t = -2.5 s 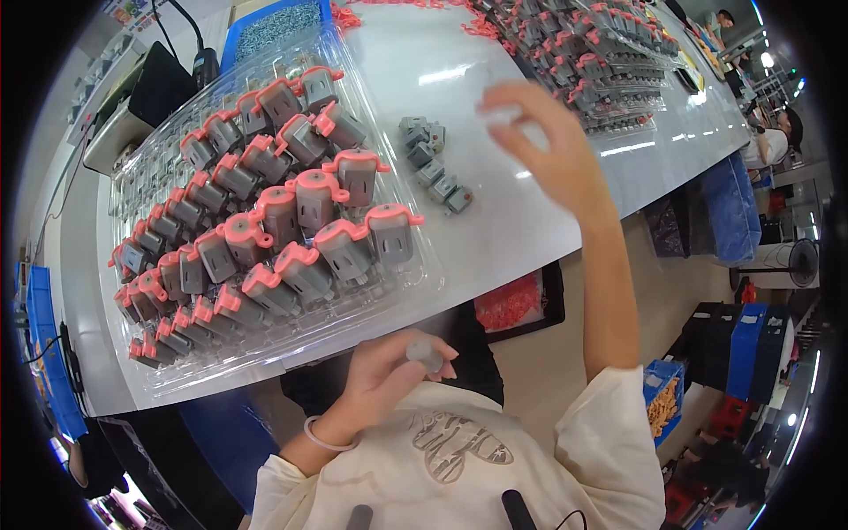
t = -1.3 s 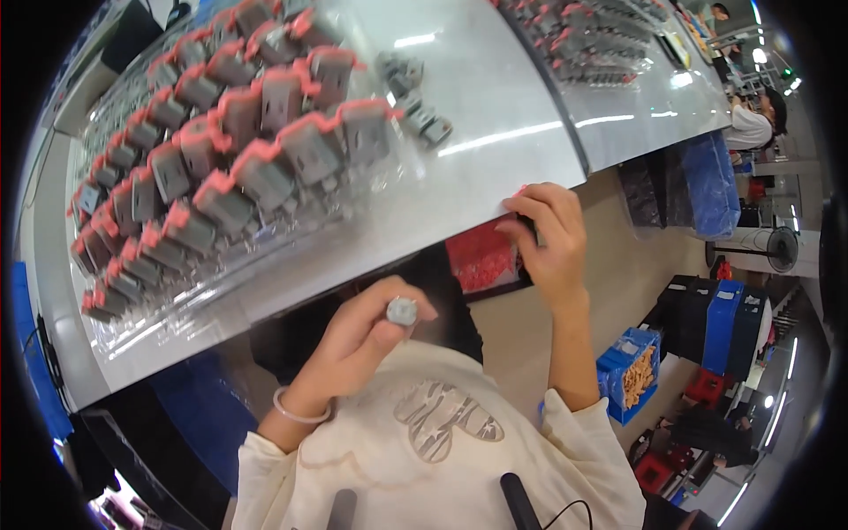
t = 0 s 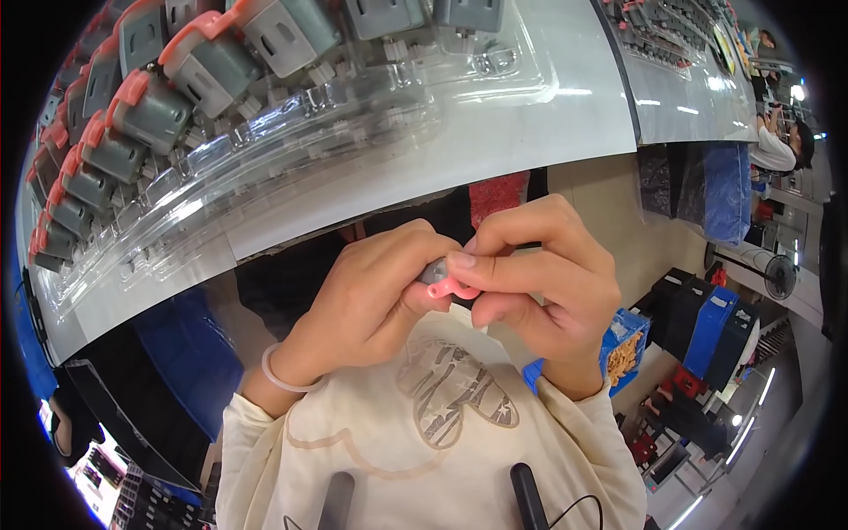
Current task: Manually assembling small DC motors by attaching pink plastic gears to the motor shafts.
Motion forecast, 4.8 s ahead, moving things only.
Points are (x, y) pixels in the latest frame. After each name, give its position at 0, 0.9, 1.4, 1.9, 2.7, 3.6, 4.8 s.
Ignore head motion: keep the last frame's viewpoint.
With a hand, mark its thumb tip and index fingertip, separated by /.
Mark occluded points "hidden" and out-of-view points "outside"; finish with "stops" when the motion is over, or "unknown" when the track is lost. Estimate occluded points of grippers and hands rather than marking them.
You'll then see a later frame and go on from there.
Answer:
small grey DC motor: (435, 273) (358, 354) (273, 441) (125, 171) outside stops
small grey DC motor: hidden hidden hidden hidden hidden (502, 57) (507, 102)
pink plastic motor cap: (452, 288) (447, 299) (262, 107) outside hidden hidden hidden
left hand: (463, 299)/(458, 258) (448, 304)/(458, 275) (381, 432)/(407, 296) (360, 339)/(390, 286) (424, 299)/(426, 291) (443, 288)/(438, 286) (409, 252)/(413, 255)
right hand: (453, 318)/(460, 265) (451, 326)/(475, 290) (378, 466)/(293, 487) unknown

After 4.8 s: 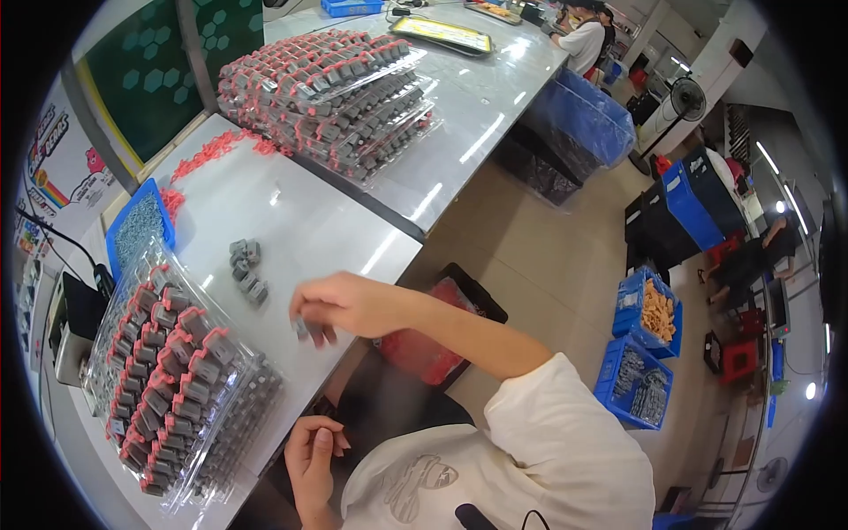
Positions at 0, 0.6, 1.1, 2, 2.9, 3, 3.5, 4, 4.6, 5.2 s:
small grey DC motor: (302, 327) (335, 405) (340, 429) (348, 435) (342, 428) (344, 429) (360, 441) (349, 437) (349, 439) (339, 449)
pink plastic motor cap: hidden hidden hidden (297, 195) (328, 426) (331, 426) (348, 443) (352, 432) (348, 446) (339, 447)
left hand: (328, 427)/(339, 427) (349, 415)/(339, 406) (344, 432)/(342, 421) (354, 447)/(354, 434) (354, 435)/(348, 417) (357, 435)/(349, 417) (367, 452)/(359, 435) (370, 443)/(343, 428) (361, 440)/(336, 432) (364, 450)/(338, 436)
right hand: (305, 310)/(300, 303) (341, 413)/(328, 391) (266, 183)/(260, 173) (302, 206)/(296, 194) (346, 434)/(323, 416) (349, 435)/(325, 415) (367, 459)/(332, 430) (362, 464)/(341, 417) (358, 456)/(343, 430) (344, 463)/(321, 437)

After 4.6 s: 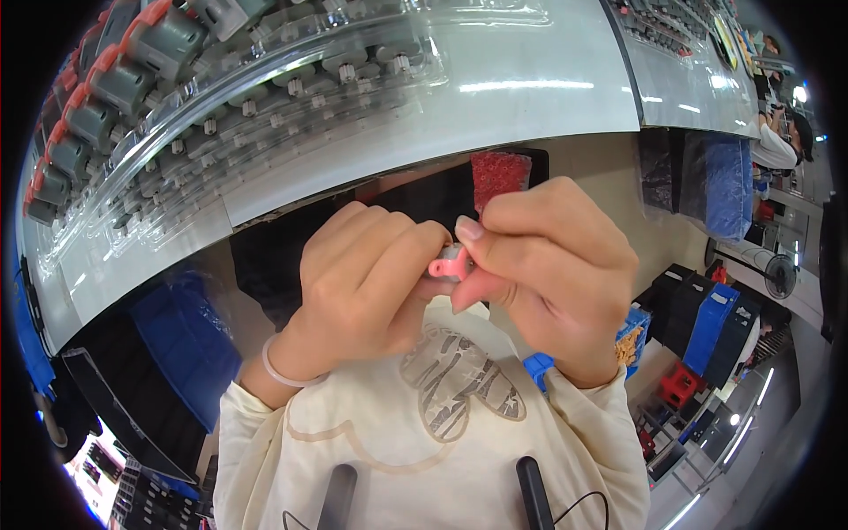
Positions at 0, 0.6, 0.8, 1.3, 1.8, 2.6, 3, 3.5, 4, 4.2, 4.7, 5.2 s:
small grey DC motor: (450, 256) (431, 264) (387, 305) (160, 66) hidden hidden hidden hidden hidden hidden hidden hidden
small grey DC motor: hidden hidden hidden hidden hidden hidden outside outside (484, 218) (469, 237) (431, 226) (426, 227)
pink plastic motor cap: (450, 268) (447, 266) (401, 317) (141, 61) hidden hidden hidden hidden hidden hidden hidden hidden
left hand: (458, 266)/(438, 233) (453, 285)/(436, 240) (417, 302)/(395, 242) (372, 284)/(371, 242) (386, 273)/(384, 237) (427, 255)/(438, 231) (432, 256)/(443, 233) (424, 253)/(438, 235) (487, 255)/(477, 196) (468, 266)/(460, 221) (422, 260)/(429, 221) (423, 268)/(416, 231)
right hand: (453, 293)/(479, 244) (439, 299)/(447, 234) (438, 325)/(395, 230) unknown

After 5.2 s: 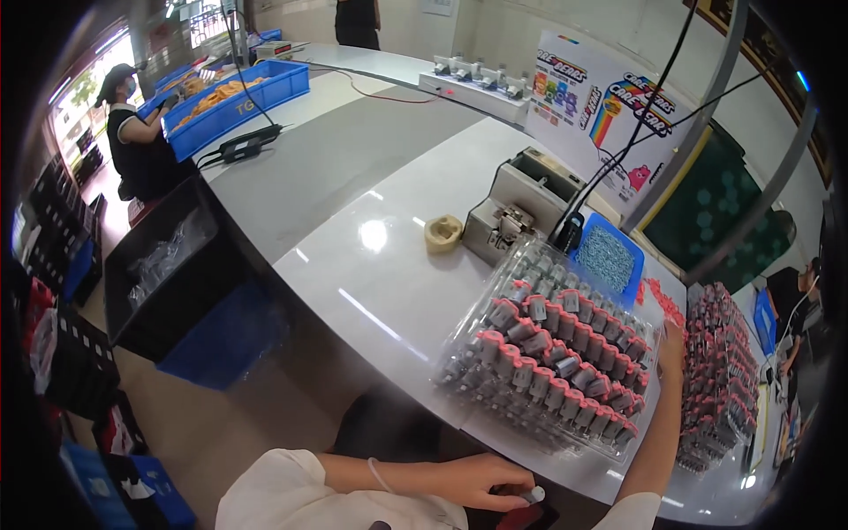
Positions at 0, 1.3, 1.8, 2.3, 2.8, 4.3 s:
small grey DC motor: (533, 496) (524, 526) (517, 516) (506, 516) stops
left hand: (521, 507)/(523, 495) (512, 529)/(526, 520) (521, 526)/(530, 511) (514, 523)/(519, 509) (518, 520)/(523, 506) (517, 521)/(525, 505)
right hand: (661, 334)/(667, 321) (539, 525)/(545, 515) (519, 529)/(541, 519) (509, 526)/(535, 516) (522, 524)/(540, 512) (523, 521)/(538, 512)

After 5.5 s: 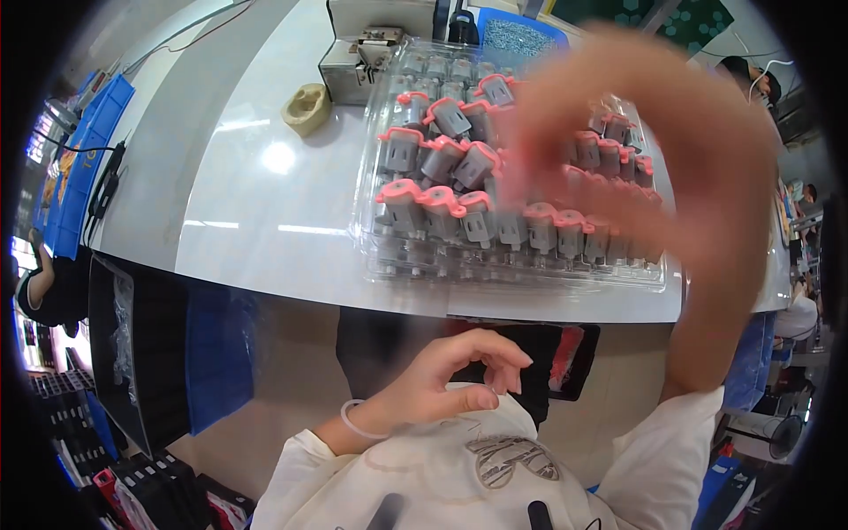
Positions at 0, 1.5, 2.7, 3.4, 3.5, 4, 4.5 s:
small grey DC motor: hidden (631, 175) hidden (585, 369) (577, 371) (529, 361) (508, 351)
pink plastic motor cap: (505, 179) (498, 72) (498, 72) (498, 72) (498, 72) hidden hidden
left hand: (503, 414)/(530, 359) (533, 378)/(546, 364) (600, 372)/(604, 344) (592, 378)/(577, 377) (580, 381)/(567, 379) (555, 368)/(551, 368) (545, 364)/(543, 361)
right hand: (560, 216)/(538, 161) (660, 195)/(656, 174) (633, 362)/(633, 341) (608, 83)/(606, 76) (584, 72)/(582, 66) (580, 84)/(577, 79) (583, 91)/(585, 89)

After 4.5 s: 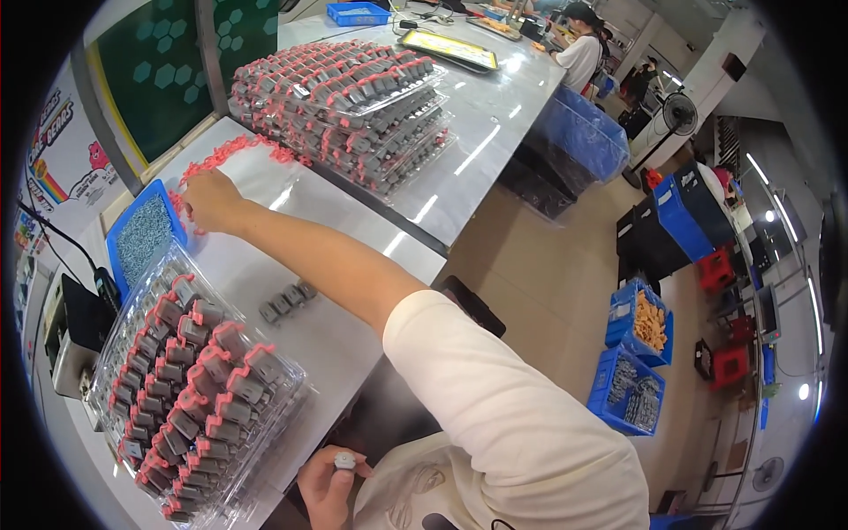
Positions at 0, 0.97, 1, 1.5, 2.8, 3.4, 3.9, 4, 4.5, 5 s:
small grey DC motor: (344, 462) (388, 444) (389, 440) (408, 457) (420, 459) (420, 449) (431, 456) (427, 456) (390, 458) (121, 312)
pink plastic motor cap: hidden (369, 414) (371, 425) (385, 459) (393, 464) (384, 457) (397, 463) (393, 462) (363, 472) (81, 406)
left hand: (349, 468)/(357, 456) (380, 463)/(374, 447) (381, 461)/(374, 444) (407, 466)/(394, 446) (405, 477)/(402, 460) (403, 471)/(393, 455) (411, 472)/(394, 459) (409, 472)/(393, 460) (377, 483)/(358, 456) (332, 494)/(333, 477)
right hand: (197, 216)/(197, 212) (378, 405)/(348, 396) (381, 411)/(354, 404) (404, 469)/(384, 452) (392, 462)/(388, 461) (406, 475)/(383, 455) (405, 471)/(399, 459) (402, 472)/(396, 459) (383, 490)/(348, 465) (85, 412)/(84, 389)

